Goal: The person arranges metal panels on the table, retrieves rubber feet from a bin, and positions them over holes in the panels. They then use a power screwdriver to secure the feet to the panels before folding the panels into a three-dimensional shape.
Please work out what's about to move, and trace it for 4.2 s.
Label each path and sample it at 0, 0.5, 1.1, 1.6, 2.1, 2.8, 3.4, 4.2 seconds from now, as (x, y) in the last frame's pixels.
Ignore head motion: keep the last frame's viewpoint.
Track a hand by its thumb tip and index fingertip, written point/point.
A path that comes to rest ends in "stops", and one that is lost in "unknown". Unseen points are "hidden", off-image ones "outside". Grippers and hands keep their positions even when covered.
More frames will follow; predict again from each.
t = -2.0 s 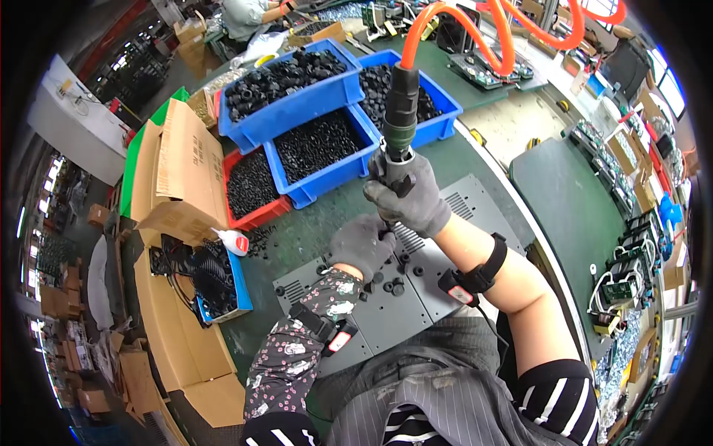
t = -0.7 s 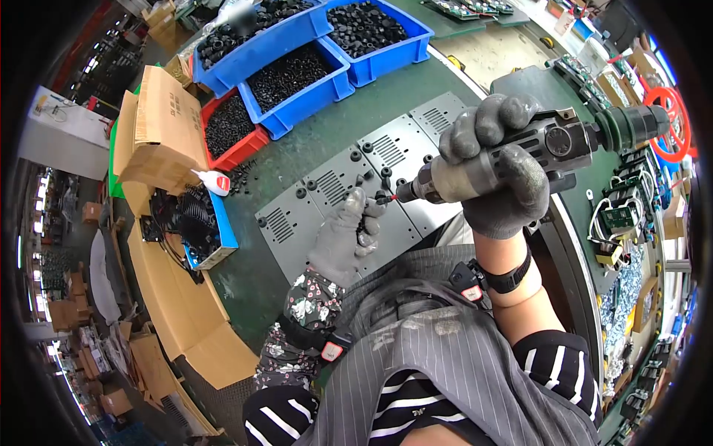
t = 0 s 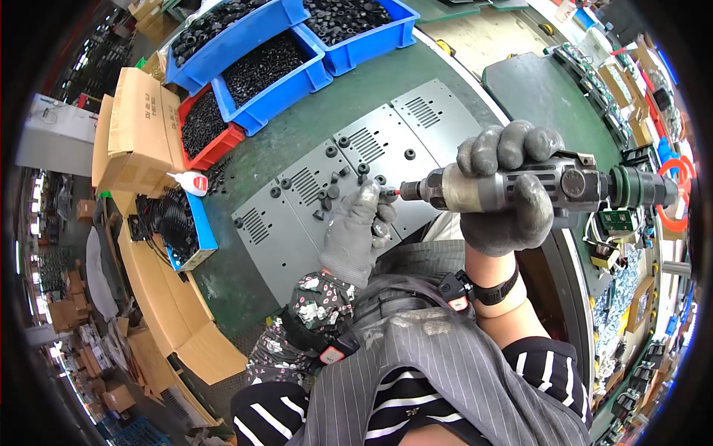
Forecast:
pneumatic screwdriver: (529, 187) (537, 108) (420, 26) (394, 24) (542, 100) (523, 168) (538, 148) (439, 26)
left hand: (368, 179)/(388, 197) (412, 157)/(401, 144) (392, 121)/(387, 113) (395, 117)/(385, 111) (326, 98)/(332, 89) (352, 202)/(371, 190) (378, 198)/(373, 178) (408, 110)/(398, 103)
right hand: (532, 188)/(538, 146) (542, 93)/(533, 74) (382, 40)/(394, 18) (360, 48)/(365, 25) (514, 100)/(521, 77) (527, 170)/(534, 116) (556, 137)/(546, 108) (406, 35)/(418, 22)

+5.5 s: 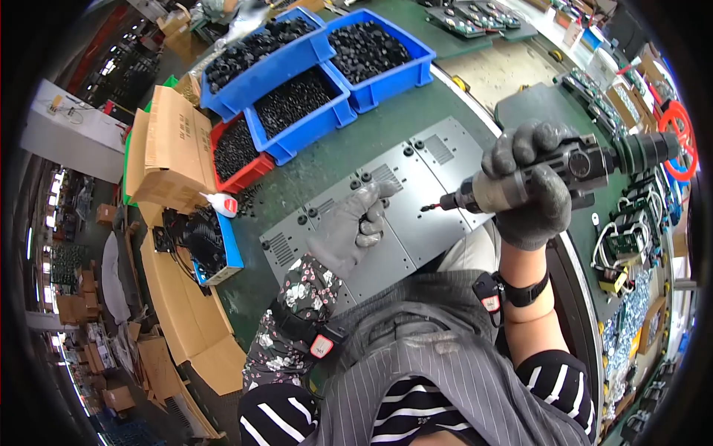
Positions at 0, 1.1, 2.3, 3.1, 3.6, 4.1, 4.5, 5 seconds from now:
pneumatic screwdriver: (540, 176) (548, 178) (483, 55) (519, 108) (495, 229) (504, 252) (546, 219) (578, 213)
black rubber foot: hidden (385, 202) (454, 124) stops
black rubber foot: hidden hidden hidden hidden (376, 221) (376, 221) (381, 214) (452, 203)
handful of black screws: (362, 221) hidden hidden (362, 218) (359, 274) hidden hidden hidden
left hand: (373, 188)/(388, 192) (387, 212)/(376, 203) (457, 126)/(448, 119) (365, 195)/(384, 188) (368, 243)/(379, 235) (382, 255)/(398, 251) (384, 220)/(376, 212) (442, 210)/(432, 199)
right hand: (543, 178)/(544, 135) (561, 172)/(560, 146) (456, 60)/(463, 51) (522, 96)/(512, 77) (505, 228)/(508, 176) (512, 259)/(512, 208) (562, 215)/(559, 184) (595, 212)/(591, 182)

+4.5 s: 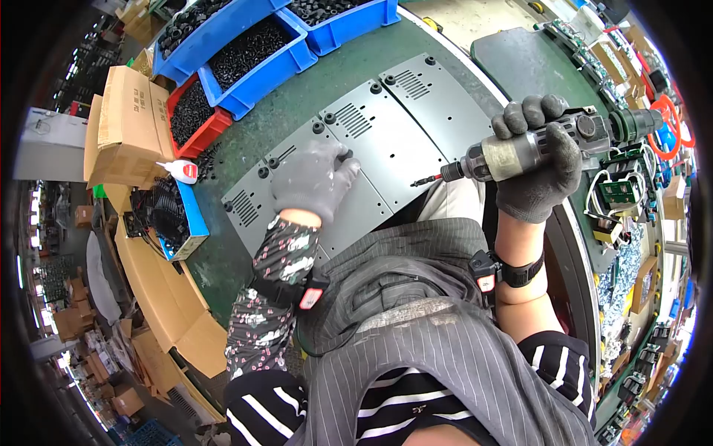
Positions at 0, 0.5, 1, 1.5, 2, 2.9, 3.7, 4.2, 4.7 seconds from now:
pneumatic screwdriver: (543, 146) (576, 144) (598, 114) (565, 78) (551, 63) (611, 130) (536, 136) (525, 150) (543, 159)
black rubber foot: (346, 155) (428, 138) (498, 130) (495, 130) hidden hidden hidden hidden hidden
handful of black screws: hidden hidden hidden hidden hidden (369, 179) (380, 199) (388, 208) (382, 206)
left hand: (351, 162)/(342, 154) (418, 147)/(405, 136) (499, 138)/(492, 126) (499, 133)/(489, 127) (500, 132)/(490, 125) (380, 153)/(393, 135) (377, 163)/(402, 179) (391, 167)/(413, 185) (383, 170)/(402, 190)
right hand: (562, 140)/(554, 107) (596, 144)/(589, 112) (588, 101)/(591, 87) (532, 77)/(538, 69) (522, 68)/(528, 50) (632, 123)/(624, 87) (556, 137)/(543, 78) (528, 156)/(533, 100) (569, 157)/(563, 106)

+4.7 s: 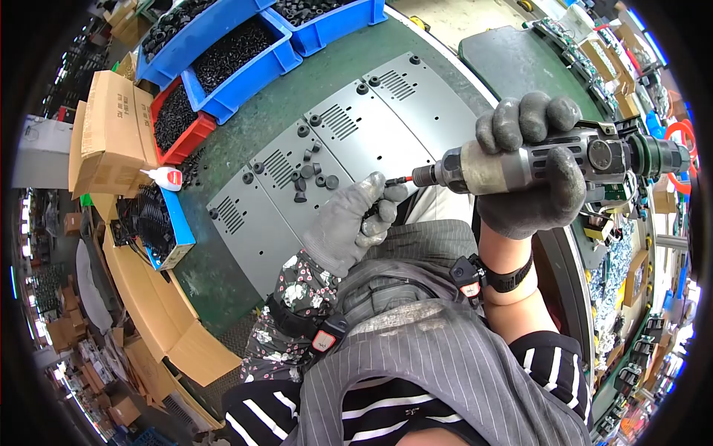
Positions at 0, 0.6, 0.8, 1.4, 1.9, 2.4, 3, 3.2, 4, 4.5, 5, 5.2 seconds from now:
pneumatic screwdriver: (540, 164) (531, 149) (534, 144) (577, 144) (584, 140) (523, 89) (566, 105) (563, 126) (500, 146) (529, 143) (545, 146) (557, 133)
black rubber foot: (332, 182) (332, 182) (332, 183) (383, 164) (418, 152) (443, 158) stops
black rubber foot: hidden hidden hidden hidden hidden hidden hidden hidden hidden hidden (352, 186) (420, 174)
handful of black screws: (371, 212) hidden hidden hidden hidden hidden hidden (354, 185) (353, 203) hidden hidden hidden
left hand: (371, 174)/(390, 195) (381, 196)/(393, 205) (334, 194)/(328, 175) (415, 156)/(409, 146) (420, 159)/(413, 144) (451, 165)/(443, 154) (393, 139)/(400, 133) (365, 161)/(377, 150) (347, 174)/(366, 181) (324, 195)/(318, 174) (342, 194)/(346, 181) (417, 177)/(415, 167)
right hand: (567, 163)/(561, 109) (561, 140)/(549, 107) (563, 132)/(551, 102) (598, 141)/(591, 109) (590, 131)/(581, 103) (476, 103)/(490, 89) (538, 102)/(540, 65) (563, 129)/(557, 76) (490, 149)/(496, 88) (552, 135)/(544, 95) (558, 135)/(544, 95) (558, 123)/(549, 89)

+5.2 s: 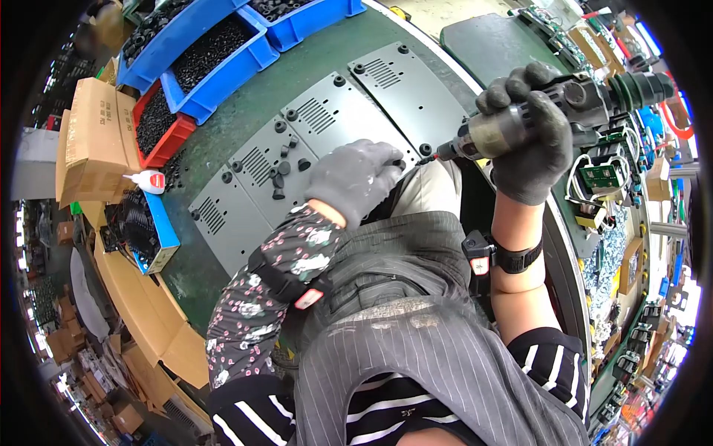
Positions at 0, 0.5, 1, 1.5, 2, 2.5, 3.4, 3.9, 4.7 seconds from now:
pneumatic screwdriver: (540, 115) (488, 82) (493, 67) (512, 114) (414, 120) (406, 174) (467, 195) (489, 152) (493, 160)
black rubber foot: (399, 165) (411, 152) (407, 154) hidden hidden hidden hidden hidden (381, 167)
black rubber foot: (303, 165) (303, 165) (303, 165) (303, 165) (303, 165) (303, 165) (303, 165) (315, 180) (339, 209)
handful of black screws: hidden hidden hidden hidden (299, 212) (306, 208) (328, 207) hidden hidden
left hand: (395, 168)/(393, 158) (415, 163)/(406, 153) (411, 161)/(402, 150) (308, 163)/(331, 162) (291, 183)/(316, 180) (299, 175)/(321, 181) (316, 174)/(346, 182) (305, 187)/(293, 163) (334, 220)/(330, 203)
right hand: (541, 104)/(530, 69) (432, 103)/(447, 82) (440, 86)/(456, 53) (517, 112)/(500, 51) (416, 116)/(407, 39) (410, 195)/(411, 84) (470, 220)/(475, 114) (510, 147)/(497, 80) (512, 155)/(500, 90)

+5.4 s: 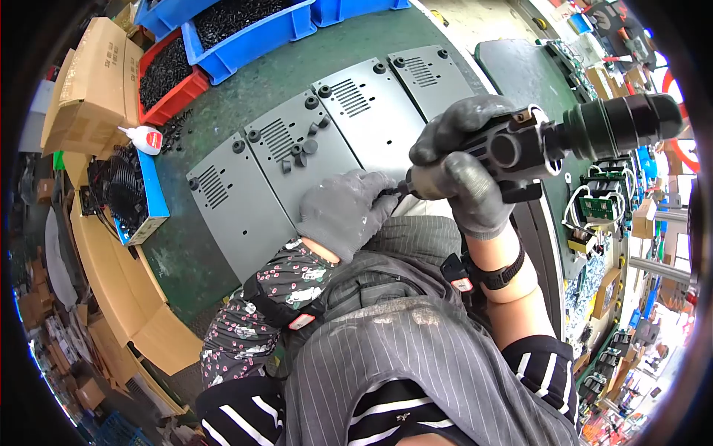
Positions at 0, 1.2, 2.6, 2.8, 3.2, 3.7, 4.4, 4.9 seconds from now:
pneumatic screwdriver: (507, 151) (532, 164) (555, 191) (551, 198) (555, 208) (555, 205) (554, 174) (545, 180)
black rubber foot: hidden (324, 124) (324, 124) (324, 124) (324, 124) (324, 124) (323, 121) (371, 197)
left hand: (395, 199)/(386, 185) (323, 179)/(337, 171) (348, 168)/(378, 180) (350, 170)/(380, 182) (350, 167)/(384, 177) (356, 168)/(386, 176) (334, 131)/(317, 118) (369, 207)/(364, 186)
right hand: (451, 165)/(468, 117) (534, 170)/(541, 89) (575, 197)/(569, 131) (566, 206)/(569, 141) (573, 223)/(577, 154) (572, 221)/(580, 154) (571, 173)/(573, 131) (555, 184)/(545, 132)

